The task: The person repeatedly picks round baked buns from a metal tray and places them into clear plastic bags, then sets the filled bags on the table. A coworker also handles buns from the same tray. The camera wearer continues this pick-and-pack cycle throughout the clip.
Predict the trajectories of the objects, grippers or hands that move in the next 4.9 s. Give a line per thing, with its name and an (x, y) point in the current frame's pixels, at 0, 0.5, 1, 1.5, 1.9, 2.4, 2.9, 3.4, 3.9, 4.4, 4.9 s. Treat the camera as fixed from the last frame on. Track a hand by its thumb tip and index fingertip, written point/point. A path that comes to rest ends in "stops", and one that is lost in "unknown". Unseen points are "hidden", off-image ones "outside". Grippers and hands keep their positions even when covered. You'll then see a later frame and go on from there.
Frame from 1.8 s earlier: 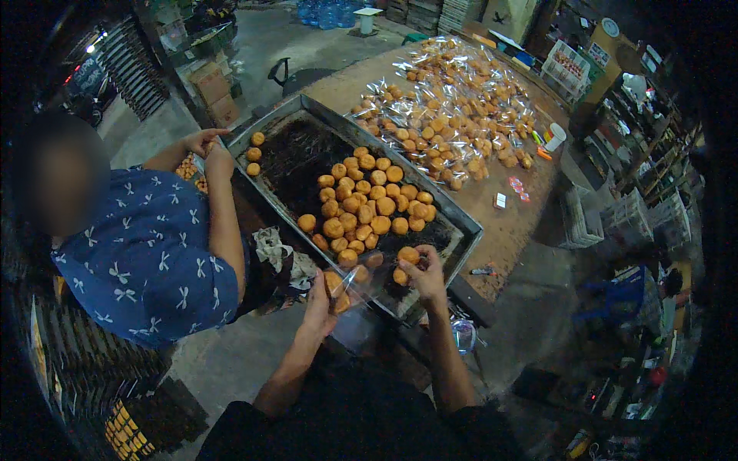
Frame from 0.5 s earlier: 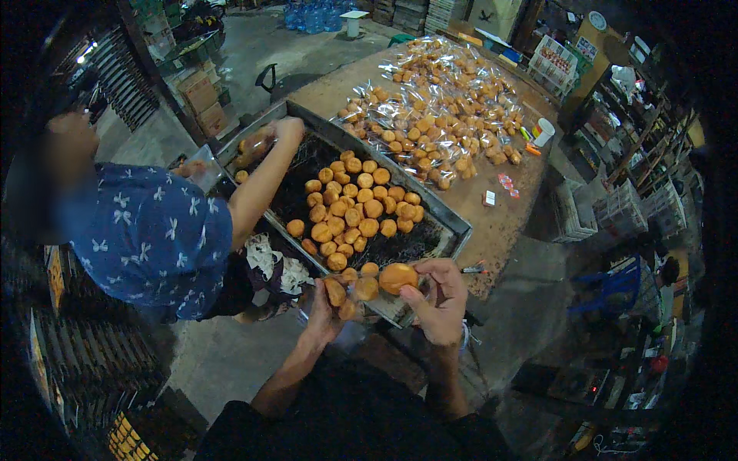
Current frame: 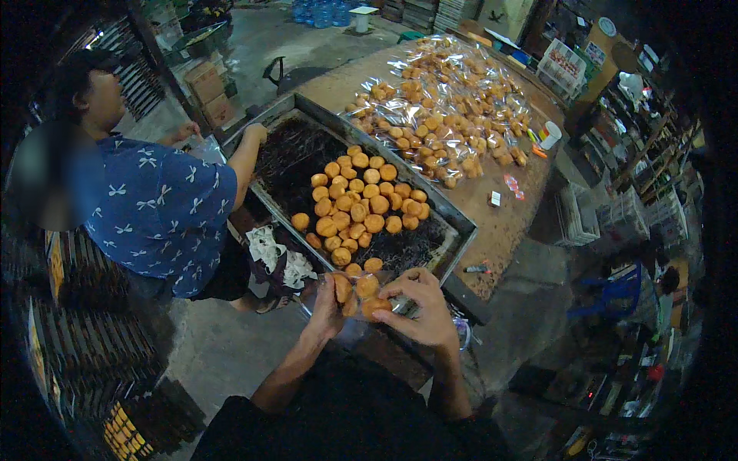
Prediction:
clear plastic bag of buns: (359, 296) (361, 298) (363, 294) (366, 296) (368, 298) (373, 287) (469, 178) (433, 131) hidden hidden hidden
round golden bun: (375, 308) (383, 303) (395, 298) (391, 298) (388, 303) (388, 295) hidden hidden hidden hidden hidden
round golden bun: (367, 286) (364, 291) (375, 285) (373, 284) (377, 287) (382, 275) hidden hidden hidden hidden hidden
round golden bun: (372, 265) (372, 265) (372, 265) (372, 265) (372, 265) (372, 265) (372, 265) (372, 265) (372, 265) (401, 233) (383, 249)
left hand: (323, 273)/(346, 276) (349, 288)/(350, 274) (360, 297)/(360, 278) (355, 295)/(362, 282) (357, 298)/(362, 282) (342, 279)/(360, 275) (312, 301)/(308, 292) (314, 311)/(303, 291) (309, 300)/(304, 299) (311, 299)/(305, 293) (317, 302)/(310, 296)
right hand: (378, 310)/(385, 288) (390, 291)/(393, 280) (389, 298)/(393, 284) (400, 290)/(397, 285) (392, 310)/(392, 299) (410, 285)/(400, 290) (473, 168)/(479, 178) (439, 145)/(442, 142) (406, 239)/(413, 234) (401, 253)/(397, 240) (367, 276)/(354, 263)

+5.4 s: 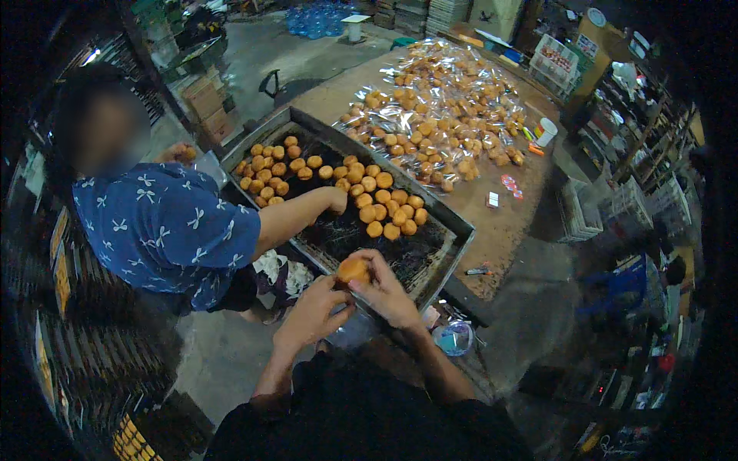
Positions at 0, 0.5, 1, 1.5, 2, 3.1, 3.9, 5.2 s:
clear plastic bag: (349, 325) (355, 314) (364, 286) (363, 278) (359, 286) (338, 278) (349, 280) (357, 290)
round golden bun: (353, 271) (359, 292) (354, 289) (346, 267) (342, 280) (323, 277) (333, 278) (339, 286)
round golden bun: (359, 282) (360, 304) (366, 297) (353, 284) (341, 297) (324, 297) (336, 299) (340, 307)
round golden bun: hidden hidden hidden (391, 228) (391, 228) hidden (383, 255) (361, 274)
round golden bun: hidden hidden hidden (374, 225) (374, 225) hidden (358, 267) (357, 299)
left hand: (348, 311)/(347, 301) (357, 311)/(357, 302) (336, 272)/(338, 253) (339, 279)/(346, 269) (326, 284)/(344, 282) (307, 277)/(325, 274) (319, 276)/(339, 274) (327, 284)/(349, 280)
right hand: (355, 283)/(356, 257) (364, 311)/(354, 286) (375, 284)/(377, 283) (393, 290)/(389, 282) (414, 233)/(409, 234) (379, 258)/(378, 242) (375, 274)/(378, 250) (383, 277)/(377, 270)

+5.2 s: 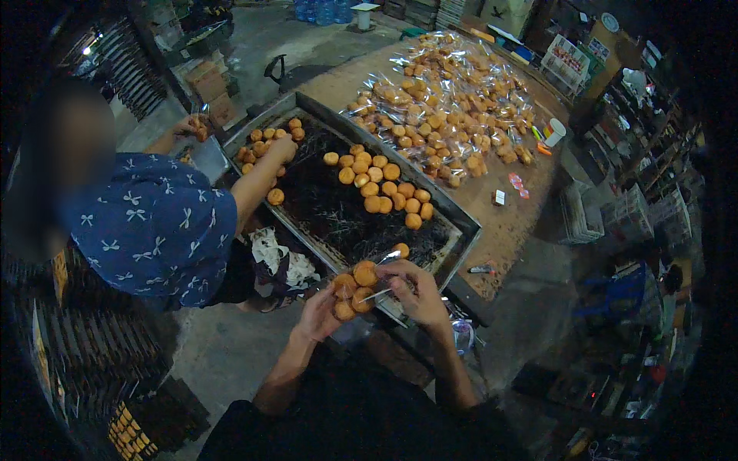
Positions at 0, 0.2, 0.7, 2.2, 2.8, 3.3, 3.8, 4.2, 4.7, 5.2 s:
clear plastic bag: (362, 289) (357, 288) (497, 146) hidden hidden hidden hidden hidden hidden hidden
clear plastic bag: hidden hidden hidden hidden (343, 312) (354, 317) (361, 322) (364, 330) (392, 301) (377, 284)
round golden bun: (400, 251) (400, 251) (400, 251) hidden (423, 246) (368, 257) (369, 287) (374, 298) (404, 301) (387, 286)
round golden bun: hidden (415, 219) (415, 219) (414, 203) (420, 259) (369, 279) (371, 301) (371, 318) (385, 313) (370, 280)
left hand: (330, 282)/(353, 276) (326, 276)/(352, 272) (314, 299)/(309, 288) (318, 296)/(315, 294) (324, 298)/(316, 300) (358, 300)/(360, 290) (362, 313)/(364, 303) (363, 312)/(365, 308) (338, 290)/(343, 265) (360, 286)/(362, 269)
right hand: (392, 279)/(385, 270) (379, 280)/(373, 278) (510, 143)/(511, 141) (410, 224)/(416, 212) (419, 245)/(421, 240) (370, 271)/(372, 246) (373, 308)/(369, 295) (375, 317)/(367, 312) (400, 295)/(398, 288) (393, 296)/(396, 284)

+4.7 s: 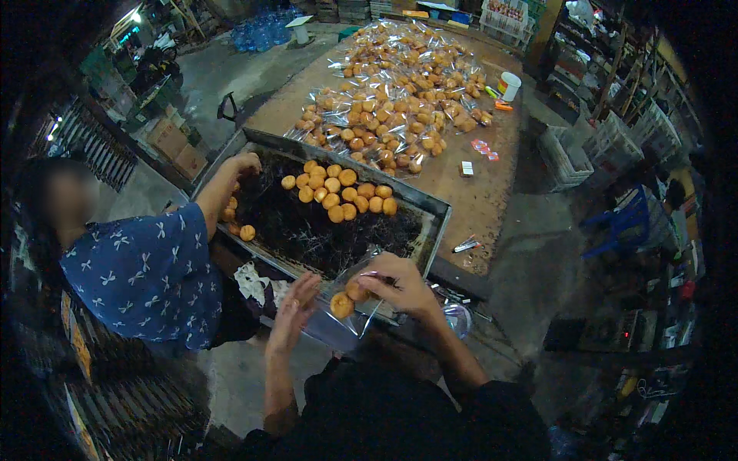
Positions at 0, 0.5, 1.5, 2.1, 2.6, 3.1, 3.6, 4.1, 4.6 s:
clear plastic bag: (353, 294) (340, 282) (321, 309) (321, 286) (327, 281) (333, 298) (327, 294) (333, 287) (343, 282)
round golden bun: (357, 289) (345, 282) (314, 313) (312, 290) (323, 290) hidden hidden hidden hidden
round golden bun: (341, 305) (325, 277) (301, 293) (293, 277) (303, 279) (299, 283) (293, 289) (300, 285) (314, 278)
round golden bun: (390, 206) (390, 206) (377, 206) (384, 234) (352, 275) (357, 273) (355, 298) (361, 289) (367, 280)
round golden bun: (376, 204) (376, 204) (376, 204) (369, 256) (341, 285) (338, 301) (329, 289) (339, 275) (339, 287)
left hand: (303, 295)/(310, 273) (326, 288)/(328, 273) (299, 308)/(305, 292) (290, 287)/(304, 279) (302, 287)/(316, 278) (304, 303)/(332, 285) (308, 299)/(321, 276) (327, 298)/(326, 277) (318, 291)/(335, 285)
right hand: (359, 286)/(357, 280) (353, 288)/(356, 277) (382, 211)/(377, 202) (371, 251)/(383, 231) (351, 291)/(358, 262) (352, 295)/(351, 260) (362, 282)/(352, 271) (368, 281)/(368, 274) (373, 266)/(378, 269)

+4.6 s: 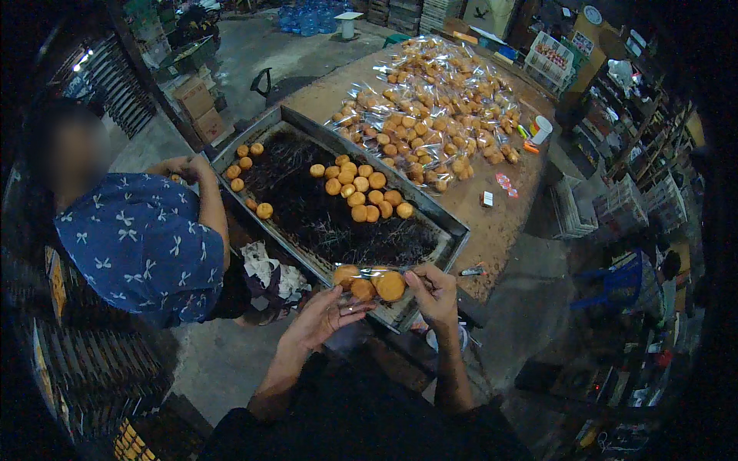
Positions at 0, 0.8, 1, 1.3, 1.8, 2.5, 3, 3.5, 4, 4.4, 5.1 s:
clear plastic bag: (369, 285) (485, 188) (493, 154) hidden hidden hidden hidden hidden hidden hidden hidden
clear plastic bag: hidden hidden hidden hidden hidden (334, 321) (345, 327) (351, 327) (374, 288) (363, 291) (343, 298)
round golden bun: (405, 210) (405, 210) (405, 210) (405, 210) (392, 197) (426, 242) (412, 243) (412, 243) (412, 243) (412, 243) (414, 249)
round golden bun: (385, 209) (385, 209) (385, 209) (385, 209) (385, 209) (414, 254) (353, 281) (362, 285) (370, 290) (362, 281) (333, 300)
round golden bun: hidden hidden hidden (371, 218) (371, 218) (397, 250) (349, 291) (357, 298) (365, 305) (357, 305) (330, 322)
left hand: (342, 289)/(357, 285) (295, 296)/(305, 296) (307, 314)/(303, 304) (321, 323)/(308, 304) (316, 312)/(309, 301) (315, 305)/(307, 300) (346, 326)/(346, 314) (354, 332)/(351, 323) (302, 273)/(318, 262) (347, 292)/(351, 283) (323, 296)/(331, 290)
right hand: (405, 276)/(407, 279) (491, 183)/(494, 182) (502, 148)/(504, 149) (452, 165)/(453, 159) (395, 211)/(391, 198) (414, 253)/(427, 237) (355, 302)/(363, 263) (361, 325)/(352, 310) (393, 283)/(391, 279) (385, 293)/(382, 279) (413, 259)/(411, 250)

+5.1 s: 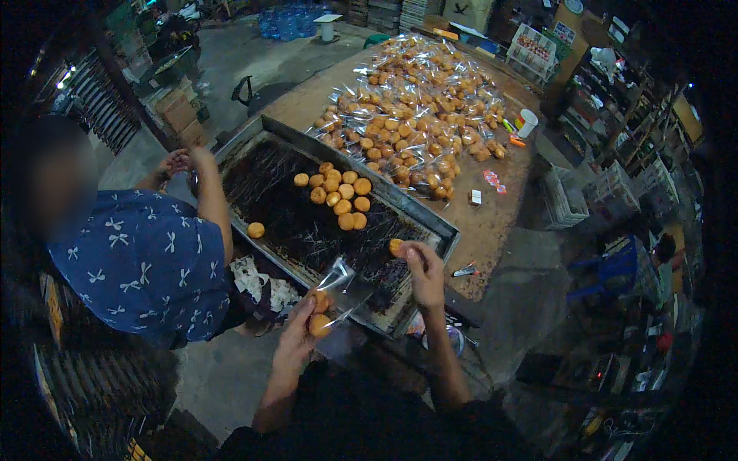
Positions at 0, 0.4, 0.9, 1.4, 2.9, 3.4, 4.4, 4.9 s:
clear plastic bag: (331, 300) (317, 308) (327, 298) (336, 302) (354, 309) (353, 299) (455, 158) hidden
round golden bun: (397, 247) (383, 243) (372, 239) (395, 245) (373, 288) (359, 277) hidden hidden
round golden bun: (319, 301) (303, 298) (307, 290) (321, 294) (333, 308) (336, 296) hidden hidden
round golden bun: (319, 325) (310, 324) (313, 314) (327, 316) (339, 329) (344, 320) hidden hidden
round golden bun: (359, 220) (359, 220) (364, 235) (373, 261) (362, 313) (359, 301) hidden hidden
left hand: (310, 298)/(319, 293) (306, 306)/(309, 297) (296, 292)/(308, 287) (305, 291)/(320, 284) (321, 306)/(334, 295) (315, 291)/(338, 282) (319, 331)/(304, 310) (314, 323)/(308, 316)
right hand: (397, 256)/(395, 248) (371, 234)/(375, 220) (371, 247)/(373, 231) (387, 264)/(401, 238) (383, 301)/(394, 285) (375, 276)/(368, 270) (454, 158)/(459, 159) (366, 201)/(362, 192)

